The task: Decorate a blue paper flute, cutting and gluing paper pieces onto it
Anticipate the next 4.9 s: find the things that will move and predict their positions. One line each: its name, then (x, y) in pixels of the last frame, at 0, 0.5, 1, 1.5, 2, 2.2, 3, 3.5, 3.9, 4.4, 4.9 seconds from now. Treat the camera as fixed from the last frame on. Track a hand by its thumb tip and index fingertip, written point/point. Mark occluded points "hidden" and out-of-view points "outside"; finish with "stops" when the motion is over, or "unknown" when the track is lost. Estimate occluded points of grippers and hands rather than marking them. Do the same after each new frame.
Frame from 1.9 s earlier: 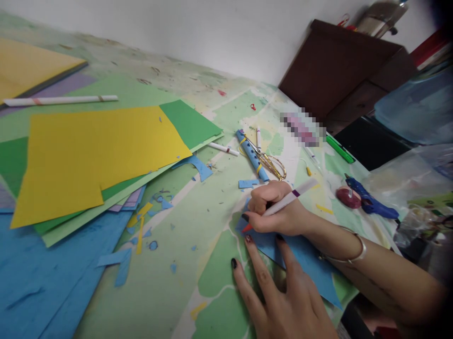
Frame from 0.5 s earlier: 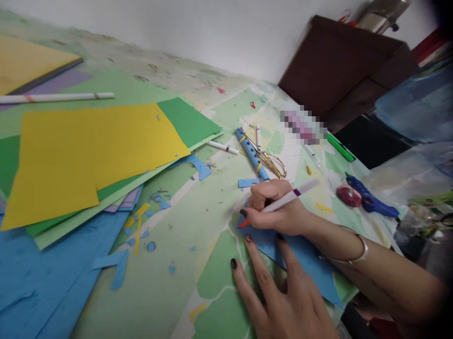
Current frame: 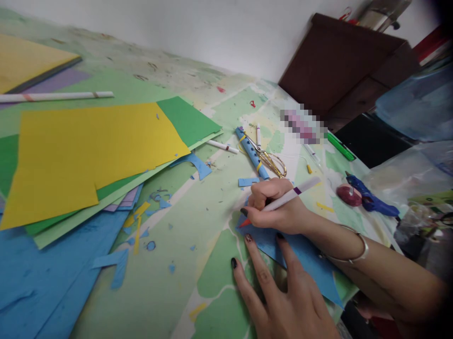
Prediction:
left hand: (296, 275)/(291, 252) (299, 275)/(292, 253) (298, 274)/(291, 250) (298, 276)/(291, 254) (296, 276)/(291, 255) (298, 275)/(292, 256) (297, 272)/(285, 245) (295, 274)/(288, 250) (298, 268)/(284, 243) (297, 271)/(284, 242) (297, 274)/(287, 245)

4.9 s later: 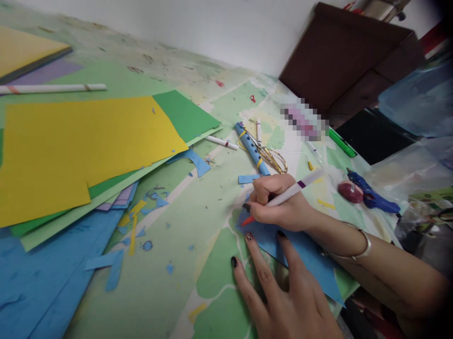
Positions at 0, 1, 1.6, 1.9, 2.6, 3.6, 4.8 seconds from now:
left hand: (298, 272)/(289, 243) (298, 274)/(294, 256) (295, 277)/(298, 271) stops

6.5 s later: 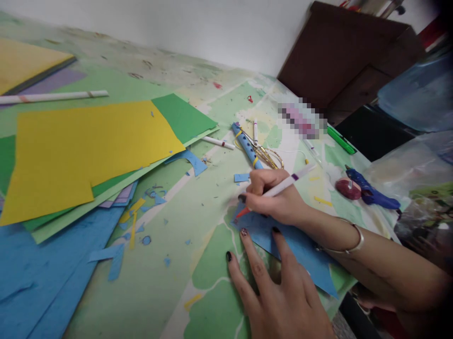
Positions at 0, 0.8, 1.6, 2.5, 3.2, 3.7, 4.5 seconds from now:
white marker with orange tip: (276, 190) (286, 197) (307, 221) (329, 249) (323, 188) (322, 170) (322, 170)
white marker cap: hidden (243, 281) (246, 280) (259, 286) hidden hidden hidden
notched blue paper sheet: (294, 245) (297, 249) (297, 249) (297, 249) (297, 249) (296, 234) (181, 270)
gold-handled scissors: (264, 153) (264, 153) (264, 153) (264, 153) (264, 153) (262, 151) (297, 143)
left hand: (295, 280)/(304, 273) (248, 290)/(256, 285) (253, 283)/(258, 290) (269, 287)/(275, 300) (310, 310)/(245, 265) (278, 225)/(275, 227) (184, 190)/(190, 170)
right hand: (240, 198)/(267, 201) (281, 177)/(290, 192) (295, 202)/(297, 217) (291, 258)/(303, 255) (290, 149)/(290, 150) (262, 157)/(265, 154) (304, 156)/(278, 147)

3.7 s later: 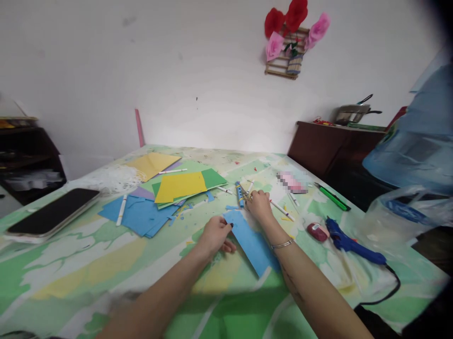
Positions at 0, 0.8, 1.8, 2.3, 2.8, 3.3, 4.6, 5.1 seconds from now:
notched blue paper sheet: (250, 240) (190, 217) (193, 225) (193, 228) (194, 228) (194, 229) (197, 226) (205, 184)
gold-handled scissors: (247, 196) (246, 188) (233, 220) (234, 221) (234, 222) (234, 222) (237, 204) (241, 201)
left hand: (233, 225)/(233, 227) (196, 191)/(201, 191) (195, 206)/(200, 212) (195, 208)/(201, 214) (196, 208)/(200, 215) (197, 208)/(201, 215) (209, 200)/(211, 206) (184, 184)/(181, 186)
right hand: (246, 199)/(250, 198) (242, 191)/(244, 191) (228, 229)/(233, 229) (229, 231)/(233, 231) (228, 231)/(235, 233) (227, 232)/(232, 232) (229, 205)/(235, 215) (231, 197)/(234, 204)

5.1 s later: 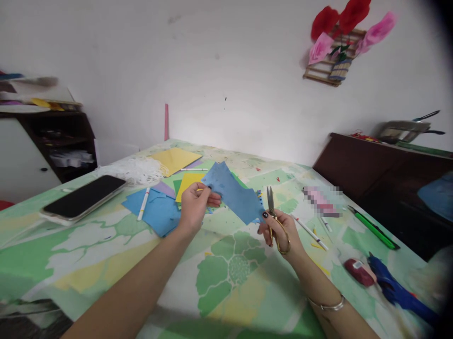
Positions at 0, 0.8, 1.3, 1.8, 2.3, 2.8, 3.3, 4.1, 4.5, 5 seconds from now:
notched blue paper sheet: (234, 192) (252, 199) (244, 178) (245, 181) (244, 182) (243, 182) (243, 182) (242, 183) (243, 183) (241, 186)
gold-handled scissors: (273, 218) (299, 206) (255, 234) stops
left hand: (212, 189)/(208, 190) (228, 201)/(221, 211) (234, 197)/(228, 200) (233, 201)/(231, 204) (232, 202)/(230, 204) (232, 203)/(231, 205) (231, 203)/(230, 204) (232, 204)/(230, 204) (233, 204)/(231, 205) (235, 206)/(229, 204)
right hand: (263, 213)/(262, 220) (287, 203)/(288, 210) (242, 235)/(255, 246) stops

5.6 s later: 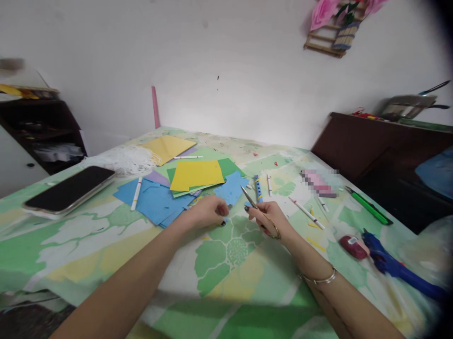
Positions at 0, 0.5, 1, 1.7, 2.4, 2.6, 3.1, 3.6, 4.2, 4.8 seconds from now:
gold-handled scissors: (257, 208) (257, 206) (251, 212) stops
tiny blue paper cutout: (230, 207) (231, 200) (232, 192) (234, 195) (235, 196) stops
left hand: (222, 223)/(228, 217) (225, 222)/(229, 221) (231, 190)/(228, 187) (236, 196)/(233, 195) (237, 197)/(232, 195) (237, 197)/(232, 196) (236, 197)/(233, 195) (236, 197)/(232, 196) stops
right hand: (247, 209)/(251, 220) (246, 208)/(256, 218) (242, 212)/(254, 225) (241, 215)/(257, 225) (241, 216)/(257, 225) (241, 216)/(257, 225) (241, 217)/(257, 226) stops

